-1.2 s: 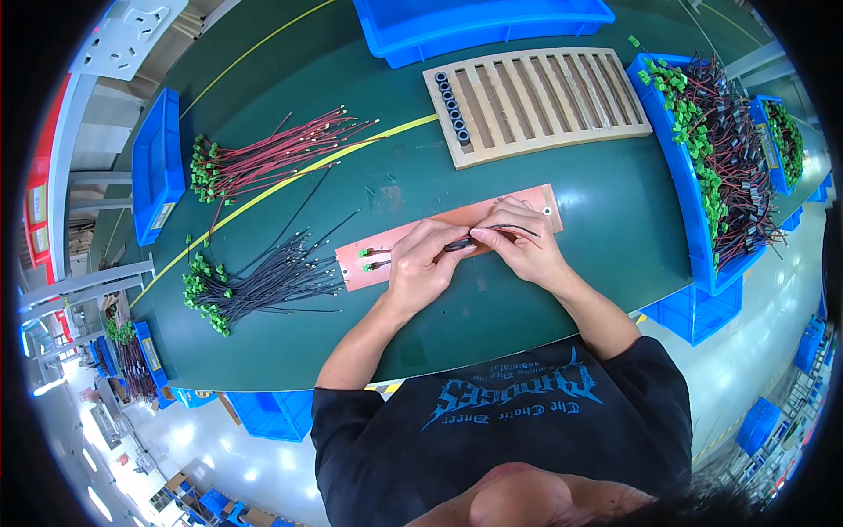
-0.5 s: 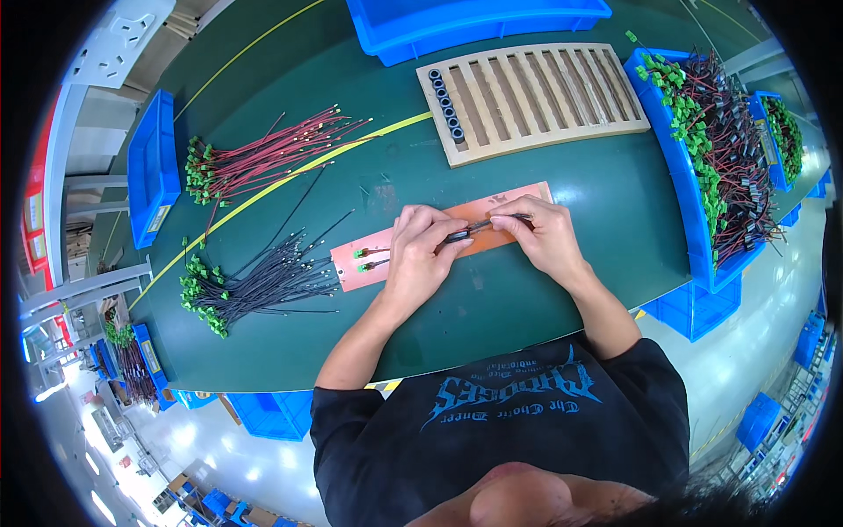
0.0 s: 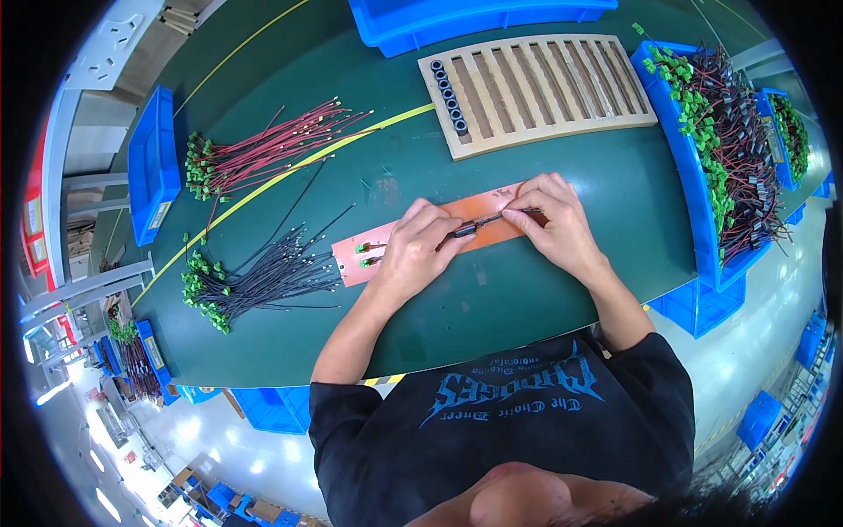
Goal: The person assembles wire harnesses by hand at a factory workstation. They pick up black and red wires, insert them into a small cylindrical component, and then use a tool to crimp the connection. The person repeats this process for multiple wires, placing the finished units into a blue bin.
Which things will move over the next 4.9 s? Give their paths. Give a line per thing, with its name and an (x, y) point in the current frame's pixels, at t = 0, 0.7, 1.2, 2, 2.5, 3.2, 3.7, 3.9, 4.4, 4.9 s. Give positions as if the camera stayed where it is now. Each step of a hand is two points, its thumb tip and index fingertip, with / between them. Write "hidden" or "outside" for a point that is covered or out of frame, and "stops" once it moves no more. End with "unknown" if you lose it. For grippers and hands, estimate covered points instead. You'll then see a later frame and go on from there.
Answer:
red and black wire harness with black cylinder and green connectors: (464, 229) (467, 224) (470, 210) (470, 212) (467, 211) (464, 217) (463, 226) (460, 228) (460, 221) (477, 266)
left hand: (466, 238)/(460, 222) (475, 238)/(470, 214) (501, 212)/(500, 207) (501, 211)/(497, 207) (498, 209)/(496, 204) (507, 212)/(504, 204) (511, 208)/(509, 208) (507, 210)/(506, 209) (459, 232)/(461, 206) (471, 268)/(490, 257)
right hand: (511, 215)/(515, 211) (512, 210)/(520, 205) (514, 205)/(523, 202) (523, 196)/(526, 201) (517, 197)/(514, 197) (517, 196)/(527, 201) (524, 197)/(537, 206) (520, 198)/(532, 204) (521, 182)/(530, 202) (520, 169)/(517, 183)

